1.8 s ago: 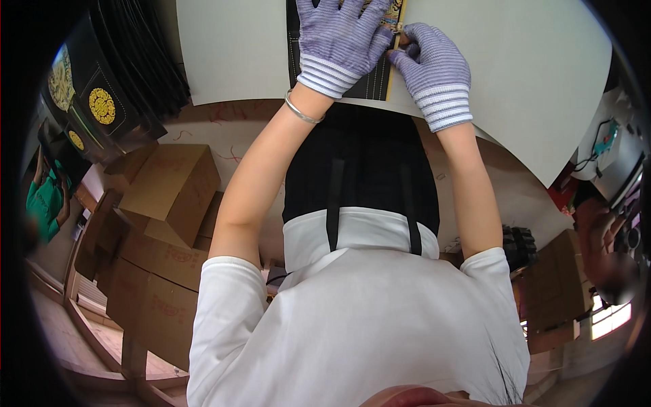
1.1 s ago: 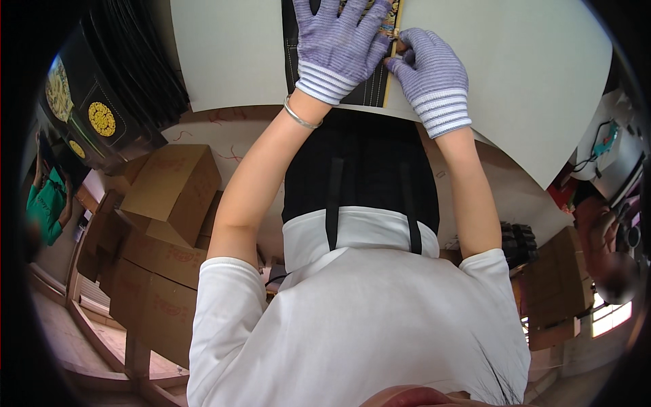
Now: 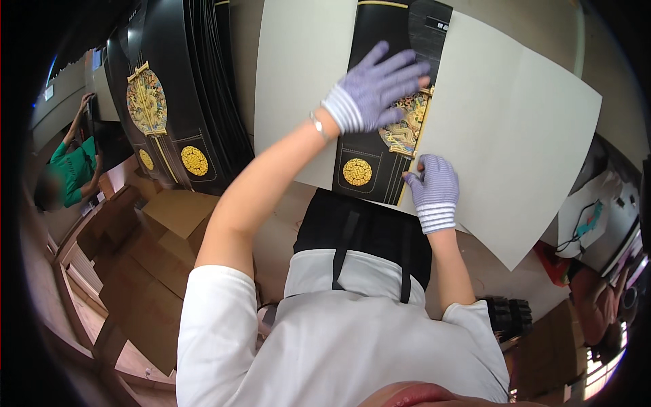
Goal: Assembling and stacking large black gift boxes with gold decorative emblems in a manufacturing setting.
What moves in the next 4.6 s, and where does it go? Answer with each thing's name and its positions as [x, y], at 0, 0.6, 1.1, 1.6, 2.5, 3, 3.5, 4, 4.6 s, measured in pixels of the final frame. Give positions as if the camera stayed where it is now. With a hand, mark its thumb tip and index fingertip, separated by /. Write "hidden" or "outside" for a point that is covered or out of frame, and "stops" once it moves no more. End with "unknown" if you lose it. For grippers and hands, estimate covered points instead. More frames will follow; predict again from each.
left hand: [408, 115]/[428, 82] [397, 70]/[409, 29] [363, 202]/[373, 181] [397, 122]/[403, 94] [399, 137]/[415, 111] stops
right hand: [406, 177]/[420, 168] [407, 173]/[422, 166] [517, 203]/[525, 188] [500, 161]/[520, 139] [439, 133]/[468, 107] [440, 102]/[466, 75] [440, 101]/[466, 74] [438, 94]/[467, 69] [448, 132]/[442, 99]

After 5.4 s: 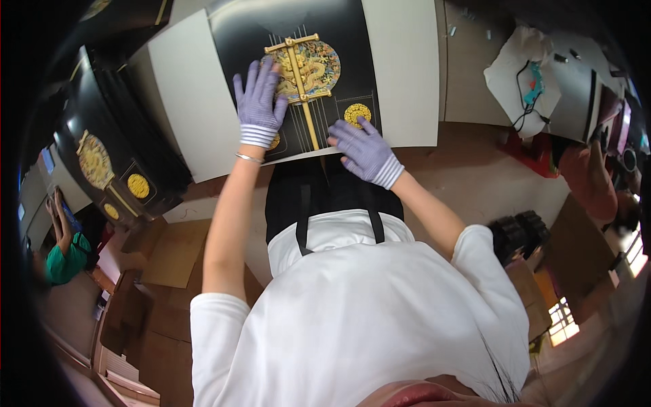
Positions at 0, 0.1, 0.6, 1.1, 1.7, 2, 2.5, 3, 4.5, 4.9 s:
black gift box sheet with gold emblem and white back: [297, 67] [292, 69] [156, 126] [115, 144] [100, 167] stops
black gift box sheet with gold emblem and white back: [195, 97] [195, 97] [195, 97] [195, 97] [287, 58] [360, 65] [297, 68] [302, 76] [315, 67] [321, 72]
left hand: [281, 95]/[276, 68] [267, 101]/[249, 81] [144, 204]/[122, 198] [100, 192]/[89, 194] [271, 123]/[250, 102] [196, 119]/[194, 114] [287, 84]/[274, 60] [194, 114]/[191, 88] [191, 87]/[186, 65] [278, 75]/[250, 46]
right hand: [348, 153]/[340, 129] [360, 138]/[357, 116] [268, 136]/[268, 111] [350, 92]/[354, 71] [429, 126]/[445, 99] [536, 157]/[549, 136] [305, 87]/[301, 66] [375, 61]/[390, 20] [466, 45]/[473, 17] [316, 114]/[315, 100]

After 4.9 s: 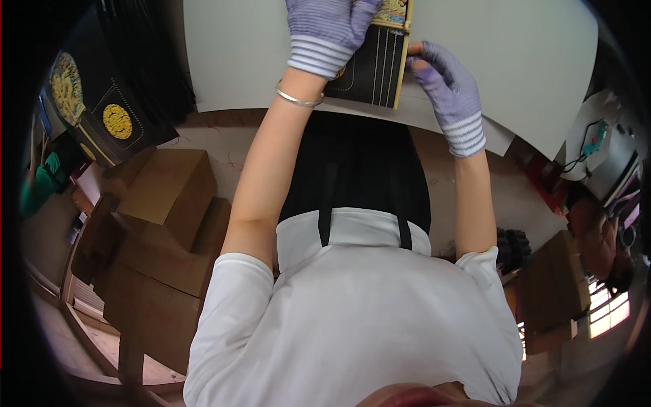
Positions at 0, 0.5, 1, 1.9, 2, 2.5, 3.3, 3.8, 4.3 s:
black gift box sheet with gold emblem and white back: [417, 20] [417, 30] [418, 30] [415, 0] outside outside outside [407, 1] [409, 3]
left hand: outside [389, 34]/outside [389, 39]/outside outside unknown
right hand: [410, 67]/[406, 49] [400, 56]/[411, 47] [400, 54]/[415, 46] [389, 90]/[414, 71] [386, 92]/[412, 75] [388, 80]/[414, 65] [497, 12]/outside [424, 14]/outside [430, 13]/outside

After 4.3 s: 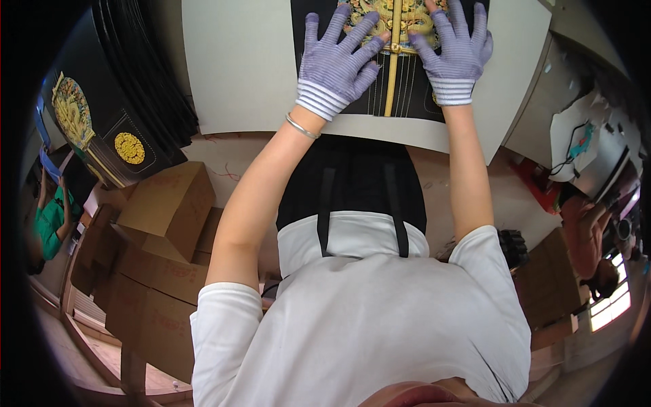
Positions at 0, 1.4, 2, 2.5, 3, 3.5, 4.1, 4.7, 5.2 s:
black gift box sheet with gold emblem and white back: [397, 22] [394, 11] [386, 8] [393, 9] [385, 1] [105, 71] [64, 119] stops
black gift box sheet with gold emblem and white back: [239, 61] [239, 61] [239, 61] [239, 61] [239, 61] [239, 61] [239, 61] [467, 79] [400, 56]
left hand: [375, 64]/[382, 35] [387, 55]/[392, 20] [375, 51]/[386, 23] [382, 40]/[395, 14] [317, 59]/[309, 48] [104, 167]/[86, 162] [75, 141]/[61, 130] [251, 63]/[211, 45] [247, 53]/[229, 29]
right hand: [416, 35]/[437, 5] outside outside [422, 95]/[425, 60] [466, 69]/[457, 68] [237, 130]/[229, 131] [498, 106]/[512, 106] [578, 244]/[596, 229] [518, 145]/[539, 116]

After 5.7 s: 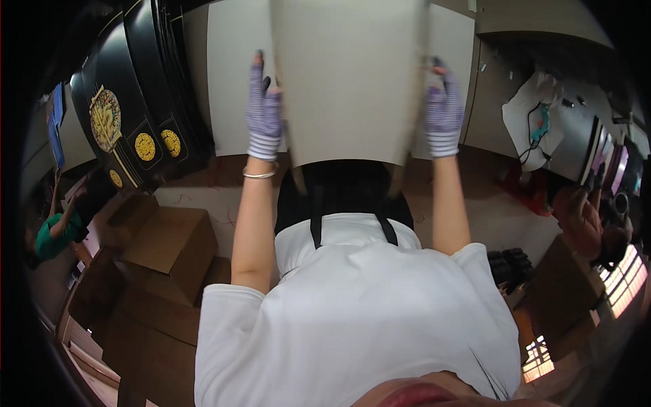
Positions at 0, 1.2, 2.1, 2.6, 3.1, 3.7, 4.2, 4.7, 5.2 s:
black gift box sheet with gold emblem and white back: [348, 76] [371, 79] [365, 86] [366, 87] [367, 90] [362, 71] [363, 66] [360, 74] [359, 61]
left hand: [309, 89]/[296, 56] [284, 67]/[270, 41] [353, 81]/[347, 55] [350, 104]/[351, 77] [349, 101]/[349, 75] [354, 110]/[357, 82] [343, 109]/[363, 84] outside [332, 86]/[335, 51]
right hand: [444, 86]/[438, 74] [437, 93]/[442, 66] [354, 112]/[365, 105] [358, 111]/[366, 105] [357, 109]/[365, 106] [355, 128]/[371, 111] [354, 137]/[370, 121] [354, 146]/[369, 131] [354, 134]/[370, 121]

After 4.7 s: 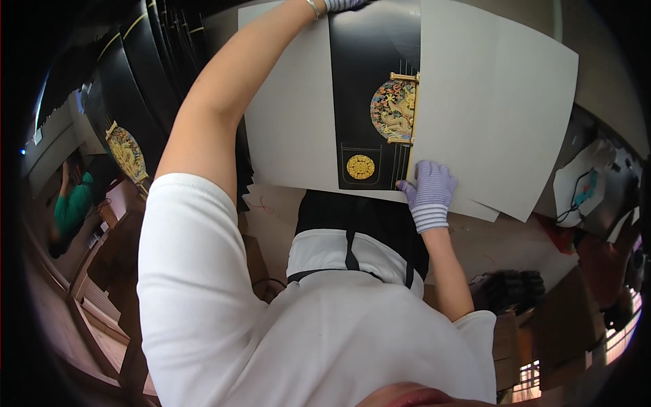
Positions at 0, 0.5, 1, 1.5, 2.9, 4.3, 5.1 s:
black gift box sheet with gold emblem and white back: [419, 107] [419, 99] [430, 96] [417, 99] [420, 92] stops
left hand: outside [388, 126]/[398, 92] [379, 137]/[384, 114] [380, 130]/[386, 106] [405, 135]/[417, 112] [403, 149]/[417, 128] [401, 136]/[413, 113]
right hand: [401, 184]/[419, 171] [403, 174]/[422, 164] [572, 158]/[570, 148] [443, 112]/[474, 85] [434, 70]/[448, 40] [433, 65]/[446, 34] [432, 54]/[450, 30]

